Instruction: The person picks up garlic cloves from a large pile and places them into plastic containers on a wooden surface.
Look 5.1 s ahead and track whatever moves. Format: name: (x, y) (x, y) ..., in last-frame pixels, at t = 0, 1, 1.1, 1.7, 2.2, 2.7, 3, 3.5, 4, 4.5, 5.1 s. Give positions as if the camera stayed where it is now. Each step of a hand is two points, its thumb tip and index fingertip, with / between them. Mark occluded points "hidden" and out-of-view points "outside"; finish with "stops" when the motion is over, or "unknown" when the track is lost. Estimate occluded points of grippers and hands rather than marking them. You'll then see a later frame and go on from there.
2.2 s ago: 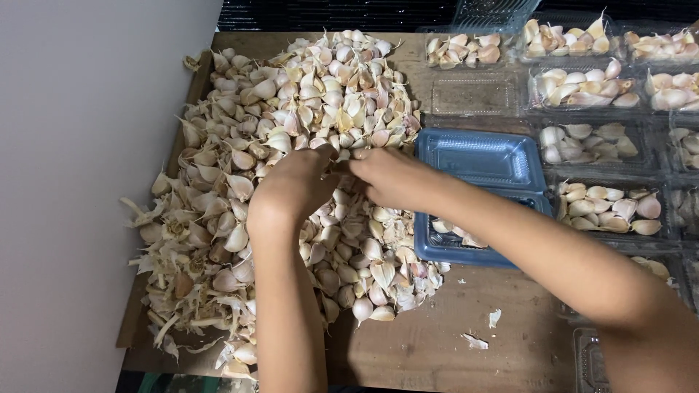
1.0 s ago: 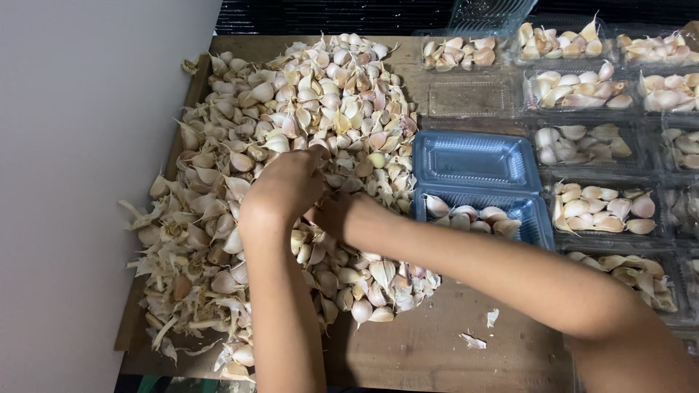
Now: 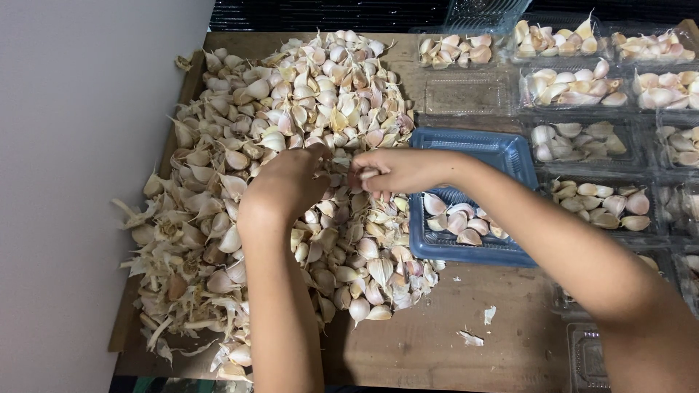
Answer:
pale garlic clove: (369, 174) hidden hidden hidden hidden (376, 190) (394, 193) (391, 191) (378, 174) (367, 169) (365, 174)
left hand: (330, 188)/(329, 165) (334, 189)/(330, 168) (336, 188)/(331, 167) (335, 187)/(332, 167) (336, 188)/(329, 170) (338, 193)/(340, 168) (370, 210)/(363, 191) (366, 197)/(358, 194) (383, 186)/(358, 183) (348, 188)/(349, 190) (353, 184)/(356, 185)
right hand: (370, 184)/(356, 181) (384, 235)/(383, 243) (385, 242)/(382, 251) (372, 244)/(366, 244) (364, 241)/(362, 245) (363, 183)/(347, 187) (375, 187)/(362, 168) (380, 185)/(356, 169) (385, 173)/(360, 145) (368, 174)/(354, 161) (373, 169)/(362, 166)

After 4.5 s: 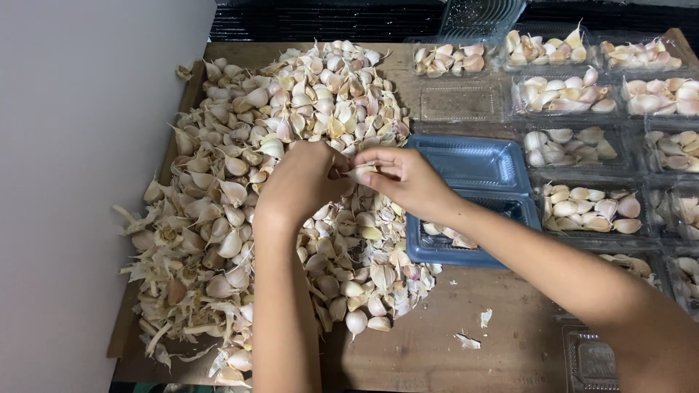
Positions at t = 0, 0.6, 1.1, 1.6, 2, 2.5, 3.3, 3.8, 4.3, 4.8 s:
pale garlic clove: (363, 172) (361, 178) (360, 174) (357, 174) (380, 176) (458, 212) (459, 215) (459, 215) hidden hidden
left hand: (345, 191)/(346, 193) (349, 187)/(352, 188) (345, 191)/(350, 191) (337, 191)/(343, 182) (358, 198)/(366, 189) (370, 222)/(370, 212) (370, 234)/(372, 219) (372, 221)/(372, 217) (390, 213)/(384, 218) (416, 207)/(414, 211)
right hand: (364, 177)/(351, 165) (369, 172)/(358, 170) (367, 175)/(363, 172) (379, 159)/(374, 157) (377, 190)/(364, 178) (457, 204)/(447, 207) (509, 243)/(505, 238) (486, 236)/(467, 210) (479, 239)/(461, 207) (458, 237)/(452, 222)

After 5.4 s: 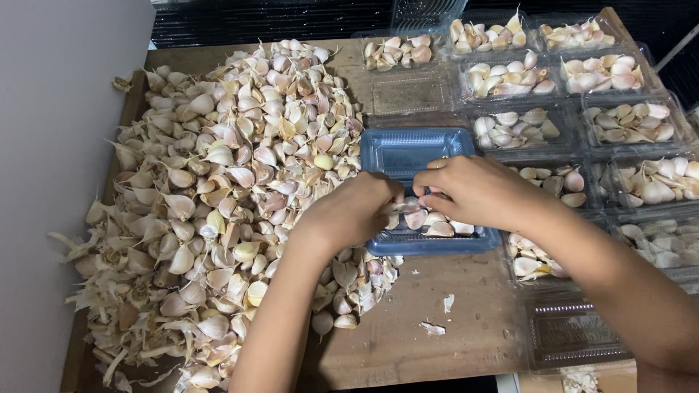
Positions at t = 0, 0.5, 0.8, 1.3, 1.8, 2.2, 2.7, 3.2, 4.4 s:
small garlic clove: hidden (390, 205) (364, 192) (327, 189) (319, 193) (319, 192) (319, 190) (323, 189) (414, 218)
left hand: (384, 219)/(389, 217) (392, 219)/(390, 209) (364, 211)/(364, 190) (326, 206)/(334, 190) (307, 219)/(313, 209) (317, 219)/(313, 211) (312, 215)/(312, 205) (324, 202)/(323, 186) (400, 226)/(400, 221)
right hand: (425, 201)/(424, 199) (407, 210)/(399, 208) (377, 196)/(368, 191) (340, 188)/(328, 186) (335, 175)/(324, 174) (322, 197)/(314, 196) (339, 186)/(329, 185) (331, 208)/(320, 181) (445, 233)/(438, 209)

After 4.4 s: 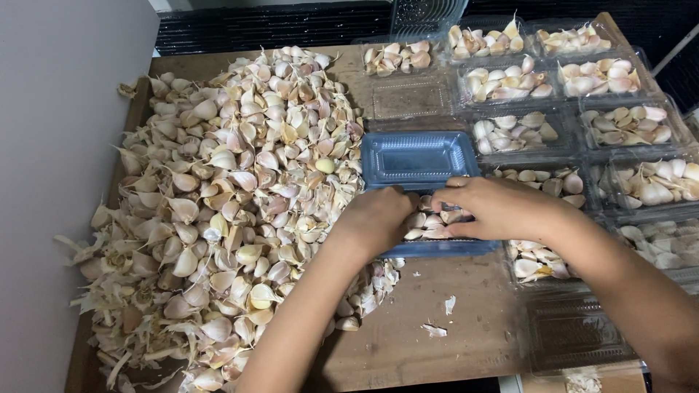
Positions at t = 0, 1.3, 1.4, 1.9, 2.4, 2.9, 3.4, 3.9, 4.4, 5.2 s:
pinkish garlic clove: hidden hidden hidden (332, 143) (338, 148) (336, 168) (310, 171) (346, 177) (414, 181) (399, 164)
cream garlic clove with stem: hidden hidden hidden hidden (282, 174) (289, 175) (279, 183) (324, 189) (380, 194) (348, 164)
left hand: (402, 228)/(401, 223) (327, 185)/(312, 161) (318, 183)/(311, 164) (292, 181)/(309, 167) (278, 191)/(289, 180) (289, 185)/(290, 183) (283, 202)/(295, 183) (323, 181)/(317, 215) (383, 181)/(362, 218) (364, 183)/(368, 157)
right hand: (446, 235)/(439, 210) (334, 156)/(312, 149) (332, 150)/(314, 144) (323, 146)/(311, 146) (331, 135)/(324, 146) (319, 152)/(313, 164) (312, 179)/(296, 176) (333, 157)/(329, 177) (411, 161)/(396, 179) (384, 173)/(374, 178)

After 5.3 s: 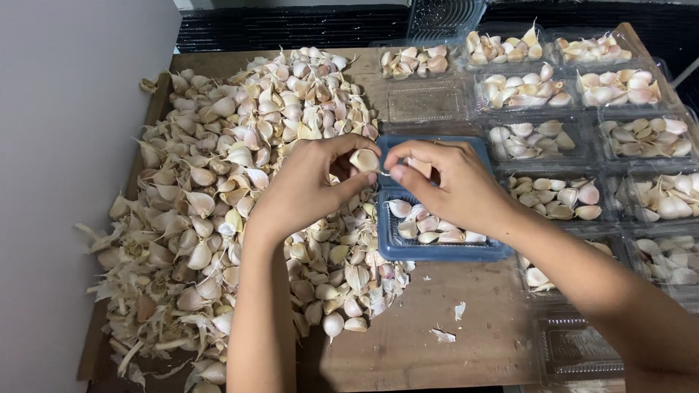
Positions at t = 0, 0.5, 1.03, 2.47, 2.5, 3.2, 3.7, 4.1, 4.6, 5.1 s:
pinkish garlic clove: (419, 166) (440, 189) (460, 202) (466, 219) (466, 220) (467, 211) hidden hidden hidden hidden
cream garlic clove with stem: (365, 160) (404, 194) (403, 215) hidden hidden (409, 222) hidden hidden hidden hidden
left hand: (376, 178)/(384, 149) (410, 209)/(415, 194) (408, 234)/(423, 215) (410, 244)/(411, 233) (410, 244)/(409, 233) (410, 236)/(413, 221) (408, 241)/(412, 221) (407, 240)/(410, 220) (323, 214)/(332, 202) (297, 209)/(303, 199)
right hand: (397, 172)/(386, 172) (427, 202)/(429, 205) (454, 212)/(450, 219) (472, 243)/(456, 218) (472, 242)/(457, 217) (472, 226)/(463, 209) (473, 240)/(451, 201) (471, 238)/(450, 207) (375, 280)/(355, 259) (341, 225)/(329, 225)

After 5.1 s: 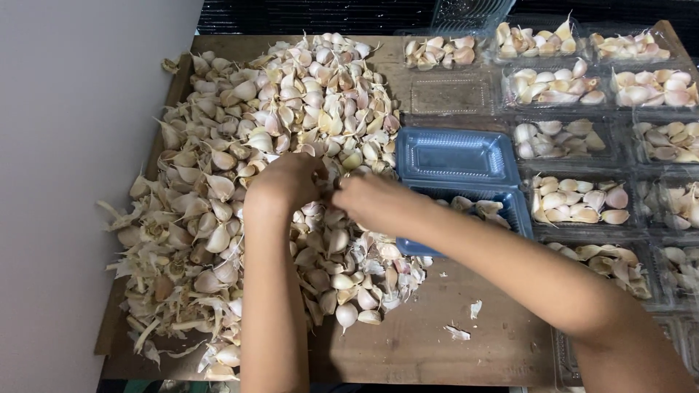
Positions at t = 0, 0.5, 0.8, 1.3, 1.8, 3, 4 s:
small pinkish garlic clove: hidden (348, 178) (354, 178) (365, 172) (366, 162) hidden (349, 179)
left hand: (314, 198)/(321, 188) (312, 193)/(313, 192) (323, 193)/(324, 179) (346, 190)/(348, 198) (352, 174)/(348, 189) (333, 194)/(327, 178) (343, 193)/(340, 190)
right hand: (360, 216)/(347, 216) (353, 180)/(336, 175) (352, 188)/(339, 176) (369, 187)/(355, 163) (380, 174)/(354, 150) (380, 216)/(378, 217) (360, 176)/(348, 174)

